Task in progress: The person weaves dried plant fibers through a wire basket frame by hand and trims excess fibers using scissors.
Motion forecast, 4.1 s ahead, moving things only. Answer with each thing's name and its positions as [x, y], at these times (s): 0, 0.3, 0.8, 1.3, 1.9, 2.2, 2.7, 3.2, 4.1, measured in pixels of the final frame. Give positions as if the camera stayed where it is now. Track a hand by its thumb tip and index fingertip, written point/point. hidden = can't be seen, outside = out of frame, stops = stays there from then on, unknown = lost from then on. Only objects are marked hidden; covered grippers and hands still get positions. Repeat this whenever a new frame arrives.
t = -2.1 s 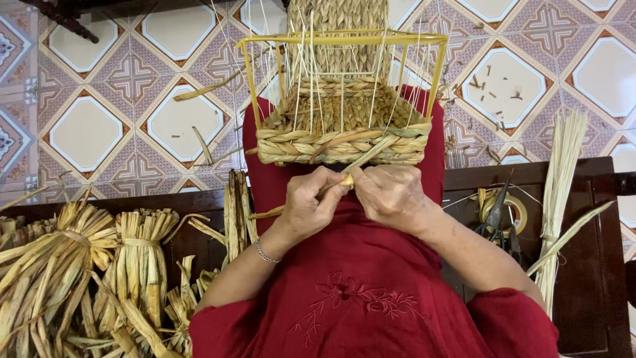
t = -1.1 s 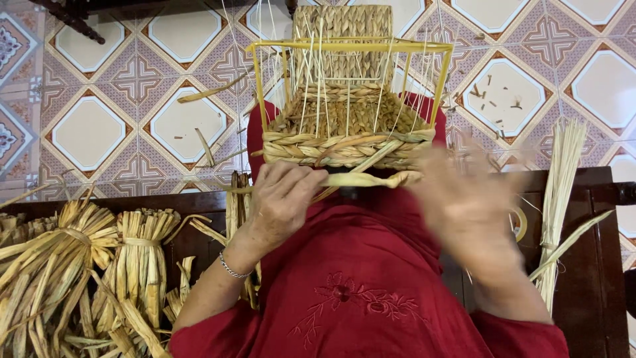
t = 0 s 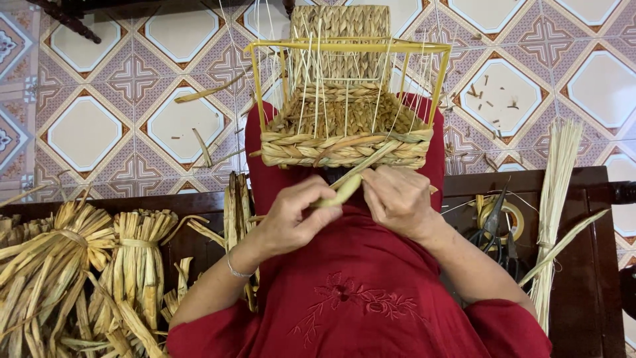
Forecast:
pale green fiber strand: [344, 191] [341, 183] [346, 205] [348, 199] [342, 175] [324, 171] [311, 162] [290, 160] [282, 156]
left hand: [338, 213]/[336, 203] [313, 185]/[321, 170] [343, 221]/[342, 200] [349, 207]/[349, 189] [286, 185]/[296, 160] [267, 177]/[264, 177] [254, 162]/[250, 158] [361, 174]/[365, 161] [373, 148]/[378, 142]
right hand: [367, 177]/[366, 173] [360, 190]/[361, 183] [357, 199]/[357, 191] [357, 192]/[356, 183] [389, 187]/[392, 159] [406, 172]/[403, 169] [404, 174]/[394, 160] [384, 171]/[398, 161] [392, 138]/[396, 136]

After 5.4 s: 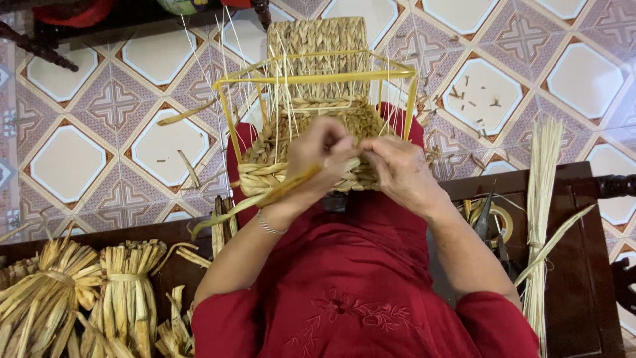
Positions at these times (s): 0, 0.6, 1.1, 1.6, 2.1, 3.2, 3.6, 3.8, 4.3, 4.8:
pale green fiber strand: [243, 205] [311, 211] [322, 192] [208, 174] [227, 58] [442, 95] [380, 103] [401, 103] [344, 130] [268, 166]
brown fiber strand: [290, 185] [229, 180] [243, 169] [243, 169] [245, 185] [234, 202] stops
left hand: [349, 135]/[341, 138] [301, 164]/[296, 163] [320, 207]/[304, 192] [310, 159]/[306, 155] [319, 179]/[323, 165] [311, 153]/[316, 114] [294, 172]/[293, 151] [310, 176]/[303, 151] [259, 169]/[262, 167] [234, 181]/[235, 180]
right hand: [367, 156]/[363, 148] [351, 159]/[351, 156] [348, 141]/[357, 120] [336, 168]/[333, 155] [348, 144]/[350, 137] [350, 131]/[369, 97] [340, 146]/[336, 136] [333, 152]/[332, 141] [419, 137]/[418, 132] [401, 145]/[397, 149]

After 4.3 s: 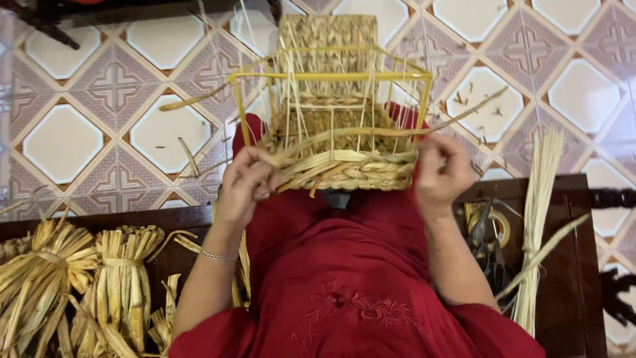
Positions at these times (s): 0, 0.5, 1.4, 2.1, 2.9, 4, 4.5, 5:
wire-frame woven basket: [333, 129] [328, 131] [340, 124] [344, 132] [344, 134] [319, 132] [312, 122] [305, 128]
pale green fiber strand: [353, 131] [274, 162] [244, 179] [236, 196] [313, 188] [316, 209] [325, 214] [312, 217]
brown fiber strand: [293, 183] [293, 183] [295, 184] [295, 140] [279, 135] [276, 179] [256, 186] [256, 186]
left hand: [265, 165]/[268, 163] [238, 176]/[239, 175] [283, 208]/[274, 195] [318, 160]/[315, 158] [300, 147]/[310, 149] [280, 182]/[265, 179] [188, 212]/[183, 222] [168, 229]/[166, 232]
right hand: [427, 144]/[427, 139] [407, 151]/[402, 154] [345, 171]/[331, 149] [340, 161]/[338, 148] [342, 157]/[336, 146] [357, 144]/[360, 145] [375, 137]/[376, 130] [352, 138]/[354, 129]

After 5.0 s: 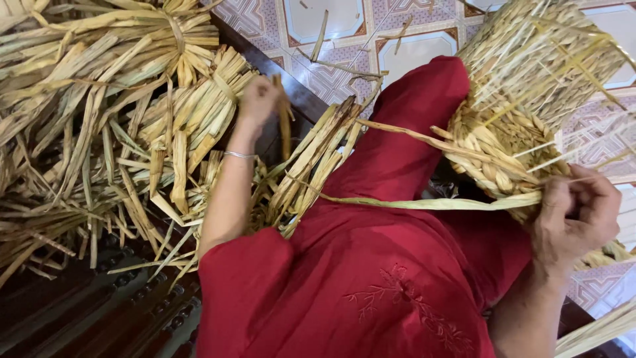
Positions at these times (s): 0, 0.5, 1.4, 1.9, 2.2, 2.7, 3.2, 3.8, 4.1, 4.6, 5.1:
wire-frame woven basket: [542, 134] [585, 158] [630, 196] [625, 189] outside outside outside [635, 197] outside outside [630, 189]
pale green fiber strand: [432, 204] [423, 188] [494, 209] [442, 203] [457, 161] [544, 87] [475, 72] [473, 157] [440, 128] [443, 123] [429, 115]
long tan fiber strand: [283, 114] [313, 124] [422, 162] [427, 160] [437, 168] hidden hidden [469, 184] [432, 170] [406, 171] [379, 163]
loose bunch of dried fibers: [316, 164] [339, 141] [430, 165] [430, 165] [430, 165] [430, 165] [430, 165] [430, 165] [430, 165] [365, 178] [314, 157]
left hand: [282, 94]/[278, 95] outside [514, 193]/[524, 189] [411, 213]/[410, 199] [435, 143]/[428, 136] [531, 160]/[521, 157] [501, 175]/[513, 182] [445, 152]/[446, 141] [417, 189]/[413, 161] [312, 164]/[310, 160] [271, 160]/[258, 150]
right hand: [562, 181]/[575, 176] [555, 181]/[559, 180] [535, 207]/[539, 209] [541, 177]/[538, 165] [534, 197]/[546, 178] [539, 193]/[543, 185] [541, 172]/[551, 163] [529, 170]/[532, 169] [540, 163]/[547, 157] [538, 165]/[532, 166] [531, 169]/[526, 159]

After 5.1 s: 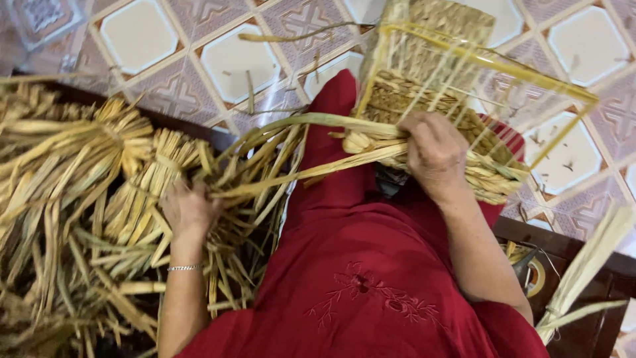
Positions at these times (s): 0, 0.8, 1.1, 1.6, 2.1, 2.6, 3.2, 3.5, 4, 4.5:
wire-frame woven basket: [457, 117] [391, 119] [389, 113] [379, 104] [371, 150] stops
pale green fiber strand: [318, 118] [318, 106] [316, 106] [320, 89] [320, 108] stops
long tan fiber strand: [308, 173] [297, 177] [258, 186] [282, 184] [301, 189] [341, 164] [337, 171] [336, 169] [355, 160] [312, 180]
loose bunch of dried fibers: [243, 189] [205, 201] [159, 217] [177, 218] [200, 221] [212, 210] [232, 203] [247, 202] [238, 203] [231, 206]
left hand: [223, 208]/[208, 202] [202, 229]/[184, 212] [112, 237]/[100, 244] [157, 251]/[146, 243] [193, 249]/[191, 250] [193, 242]/[181, 241] [225, 222]/[223, 212] [260, 224]/[242, 185] [230, 239]/[202, 215] [214, 218]/[198, 220]
right hand: [417, 130]/[405, 125] [433, 128]/[415, 127] [432, 126]/[413, 125] [435, 120]/[419, 114] [237, 230]/[228, 215] [245, 161]/[248, 163] [253, 203]/[252, 198] [250, 193]/[251, 193] [274, 157]/[274, 157] [234, 228]/[201, 198]

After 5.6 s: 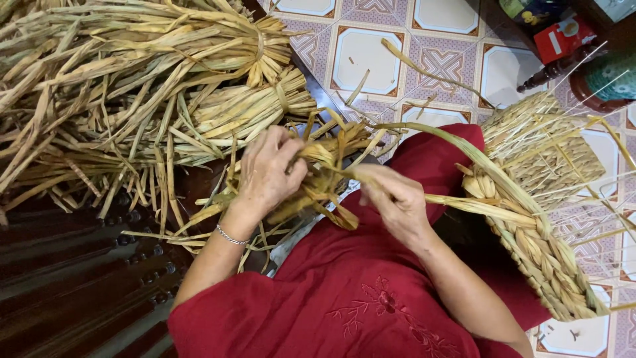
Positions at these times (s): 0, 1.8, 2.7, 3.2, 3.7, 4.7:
long tan fiber strand: [437, 199] [452, 236] [470, 194] [484, 163] [454, 174] [449, 171]
loose bunch of dried fibers: [313, 169] [304, 135] [280, 157] stops
black scissors: hidden hidden outside [472, 351] [418, 231] [376, 205]
left hand: [303, 160]/[302, 145] [395, 149]/[415, 142] unknown
right hand: [365, 184]/[354, 172] outside outside [537, 304]/[536, 299] [447, 256]/[402, 223] [404, 233]/[356, 187]

